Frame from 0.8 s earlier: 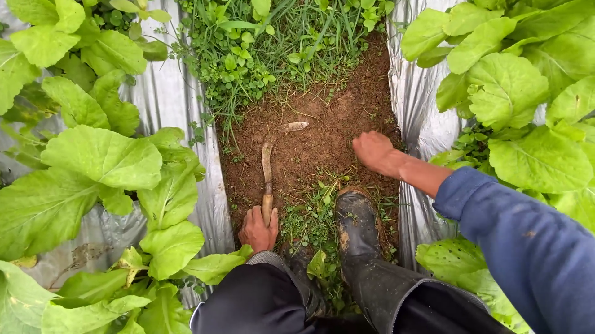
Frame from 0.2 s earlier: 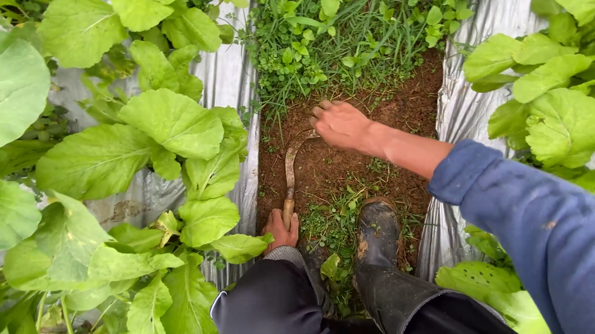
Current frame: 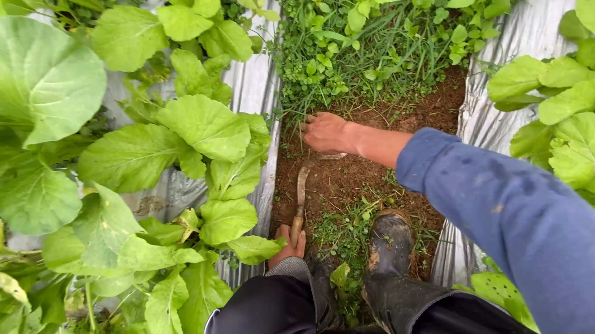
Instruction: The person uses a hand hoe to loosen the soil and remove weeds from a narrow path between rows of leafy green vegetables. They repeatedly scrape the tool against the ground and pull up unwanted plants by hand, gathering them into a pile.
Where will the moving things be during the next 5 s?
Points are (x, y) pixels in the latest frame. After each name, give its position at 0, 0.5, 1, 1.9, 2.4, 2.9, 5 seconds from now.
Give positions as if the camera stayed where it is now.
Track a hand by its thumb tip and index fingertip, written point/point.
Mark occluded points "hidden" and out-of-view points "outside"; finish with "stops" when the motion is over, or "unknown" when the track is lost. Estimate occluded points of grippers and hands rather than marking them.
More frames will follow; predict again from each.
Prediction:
curved sickle with wooden handle: (301, 190) (298, 201) (301, 198) (299, 199) (300, 199) (300, 199) (289, 167)
left hand: (300, 222)/(290, 221) (303, 236)/(289, 234) (303, 238)/(287, 227) (305, 236)/(291, 235) (305, 237)/(290, 231) (306, 237)/(291, 233) (298, 212)/(285, 219)
right hand: (316, 138)/(317, 139) (306, 107)/(305, 99) (287, 154)/(285, 146) (300, 134)/(301, 136) (307, 146)/(306, 149) (302, 111)/(298, 102) (298, 70)/(274, 55)

